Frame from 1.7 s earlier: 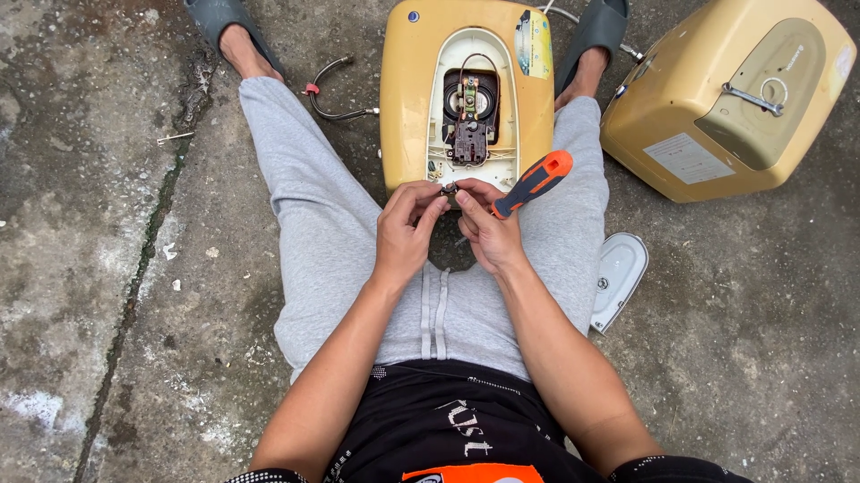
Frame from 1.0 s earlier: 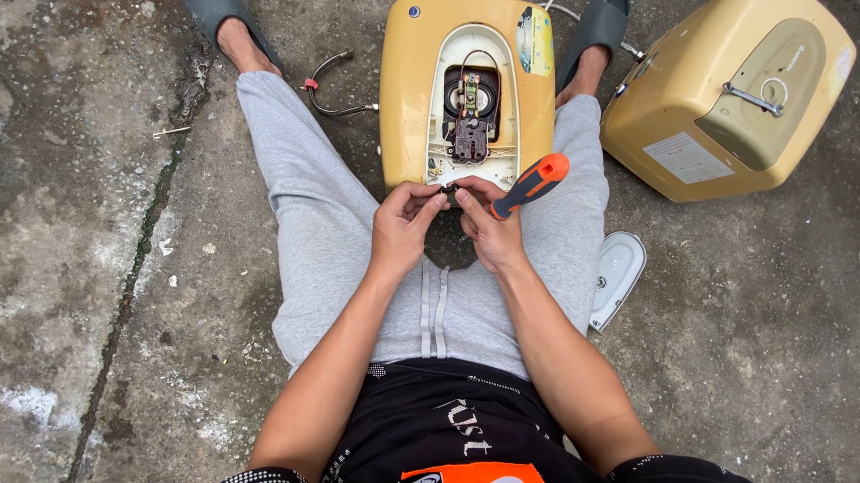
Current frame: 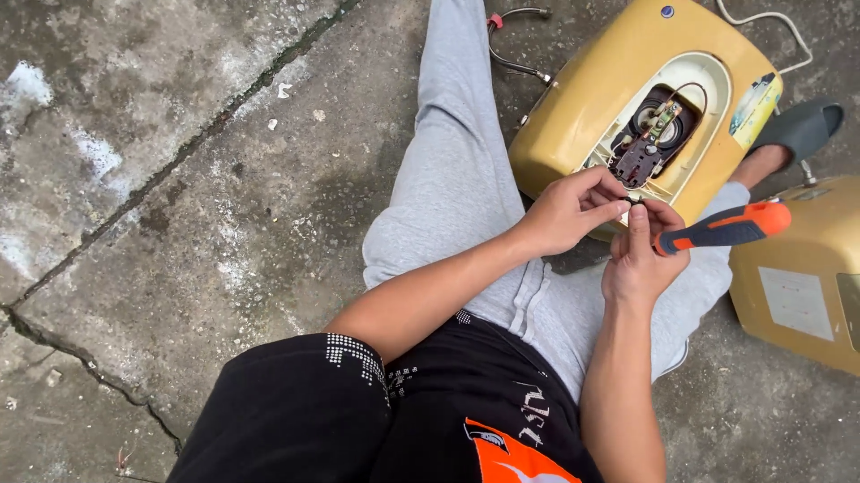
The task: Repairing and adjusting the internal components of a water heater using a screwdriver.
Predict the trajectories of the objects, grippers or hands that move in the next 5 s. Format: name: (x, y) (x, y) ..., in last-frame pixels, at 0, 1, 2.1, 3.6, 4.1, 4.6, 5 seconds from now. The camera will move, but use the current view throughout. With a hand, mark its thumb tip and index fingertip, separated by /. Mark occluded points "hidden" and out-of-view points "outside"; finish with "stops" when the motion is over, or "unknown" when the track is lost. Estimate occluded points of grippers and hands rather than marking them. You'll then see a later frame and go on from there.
orange and gray screwdriver: (692, 237) outside outside (647, 410) outside outside outside
small black electrical component: (633, 201) (621, 400) (729, 418) (614, 356) hidden hidden hidden
left hand: (618, 205)/(624, 192) (608, 412)/(623, 415) (661, 406)/(708, 376) unknown
right hand: (640, 208)/(647, 204) (622, 404)/(638, 410) (729, 432)/(749, 441) (631, 397)/(634, 397) outside outside outside

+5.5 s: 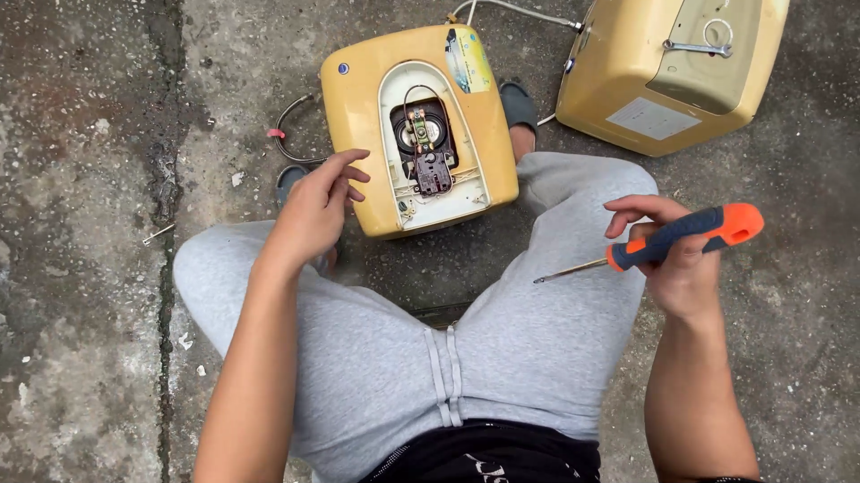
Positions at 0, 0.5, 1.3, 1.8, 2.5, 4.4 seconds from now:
orange and gray screwdriver: (648, 250) (445, 93) (432, 104) (423, 95) (427, 91) hidden
left hand: (343, 183)/(370, 161) (371, 173)/(393, 171) (401, 81)/(408, 54) (417, 91)/(421, 63) (420, 88)/(423, 63) (414, 77)/(416, 92)
right hand: (689, 243)/(613, 208) (440, 79)/(455, 77) (415, 108)/(426, 96) (418, 112)/(432, 107) (424, 118)/(432, 116) (429, 87)/(434, 102)

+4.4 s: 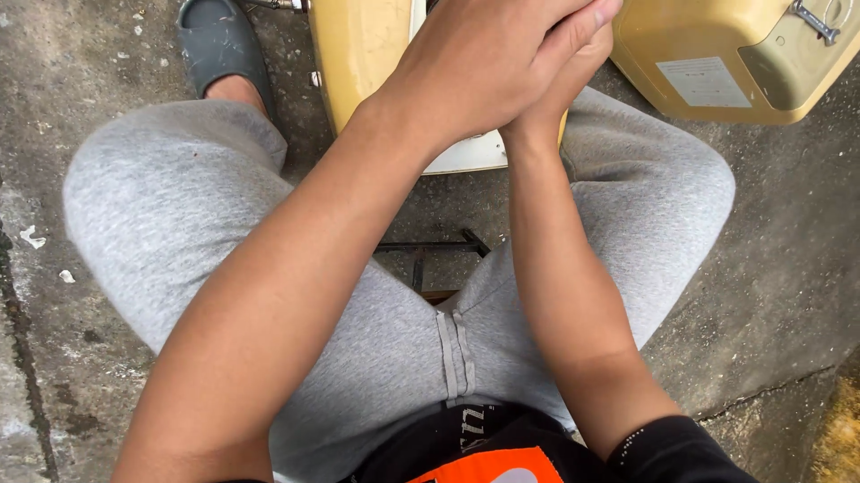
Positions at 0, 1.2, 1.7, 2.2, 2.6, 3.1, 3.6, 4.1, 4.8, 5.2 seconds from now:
orange and gray screwdriver: hidden outside (540, 0) outside (559, 0) outside outside stops
right hand: outside/(557, 35) outside outside/(566, 3) (555, 64)/(546, 68) (577, 73)/(567, 77) (578, 99)/(566, 103) (578, 100)/(564, 103) (579, 107)/(565, 111) (577, 112)/(563, 116) (574, 119)/(560, 124)

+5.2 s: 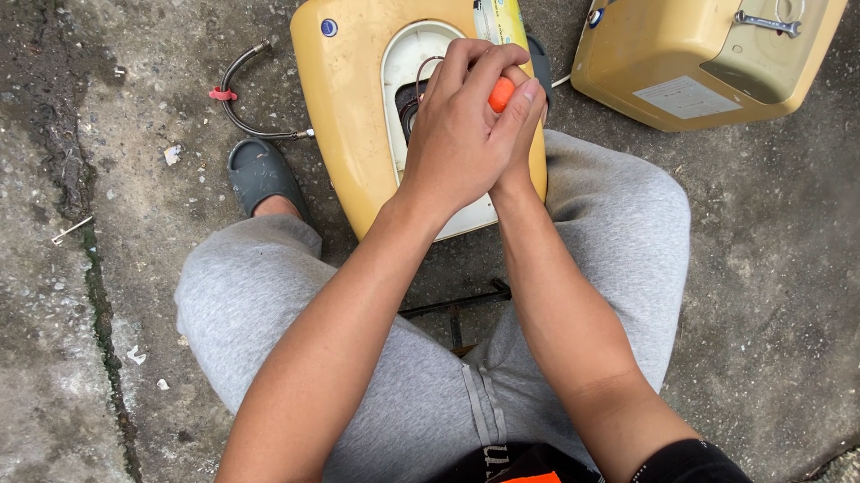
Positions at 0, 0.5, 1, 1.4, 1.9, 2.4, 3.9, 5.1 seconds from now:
orange and gray screwdriver: (496, 97) (496, 98) (496, 98) (499, 95) (498, 109) (478, 141) (483, 98) (494, 128)
left hand: (525, 89)/(522, 59) (525, 91)/(524, 58) (527, 91)/(523, 61) (530, 89)/(523, 56) (476, 61)/(494, 54) (489, 154)/(479, 152) (486, 123)/(489, 131) (501, 150)/(496, 148)
right hand: (551, 179)/(540, 185) (546, 183)/(537, 189) (536, 129)/(525, 138) (513, 83)/(502, 93) (474, 82)/(484, 108) (479, 79)/(484, 128) (466, 61)/(483, 114) (467, 77)/(474, 146)

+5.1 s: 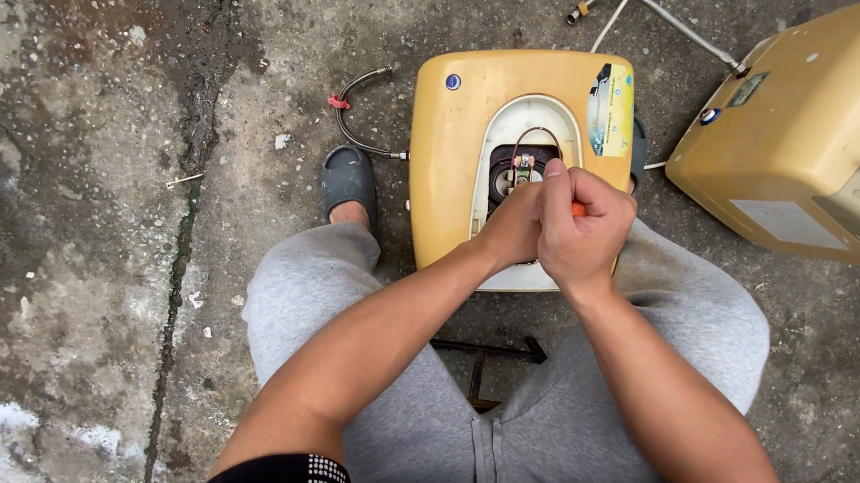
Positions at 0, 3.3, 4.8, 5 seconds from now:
orange and gray screwdriver: (570, 208) (554, 199) (574, 193) (572, 185)
left hand: (570, 225)/(567, 221) (579, 205)/(583, 198) (576, 208)/(555, 214) (581, 207)/(560, 213)
right hand: (558, 163)/(546, 225) (562, 162)/(575, 211) (556, 148)/(553, 211) (569, 144)/(553, 198)

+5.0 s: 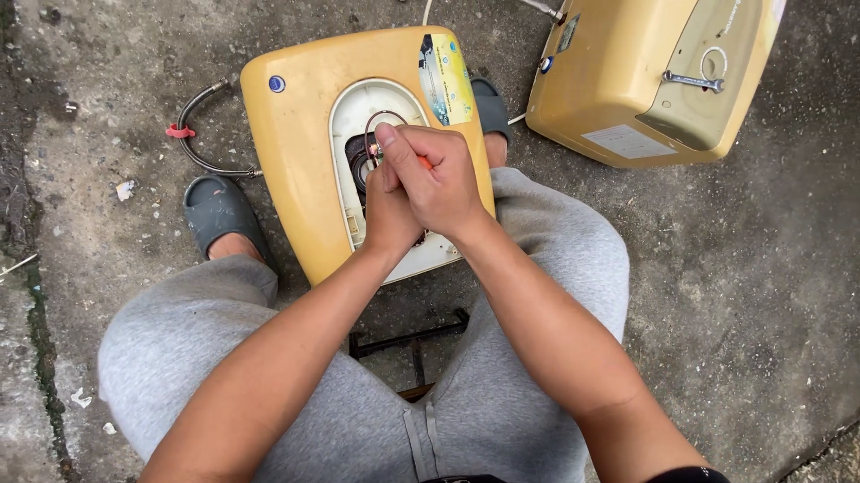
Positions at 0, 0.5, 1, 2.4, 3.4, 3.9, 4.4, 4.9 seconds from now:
orange and gray screwdriver: (418, 164) (427, 178) hidden (413, 186) (413, 210) (411, 196) (408, 182) (412, 191)
left hand: (442, 181)/(426, 191) (428, 179)/(415, 189) (408, 159)/(398, 172) (421, 187)/(419, 188) (422, 206)/(411, 210) (426, 183)/(418, 195) (423, 186)/(413, 196) (423, 200)/(414, 195)
right hand: (386, 128)/(394, 184) (408, 132)/(396, 180) (391, 114)/(407, 180) (389, 128)/(407, 174) (413, 150)/(415, 203) (375, 141)/(406, 193) (378, 119)/(406, 171) (419, 127)/(421, 179)

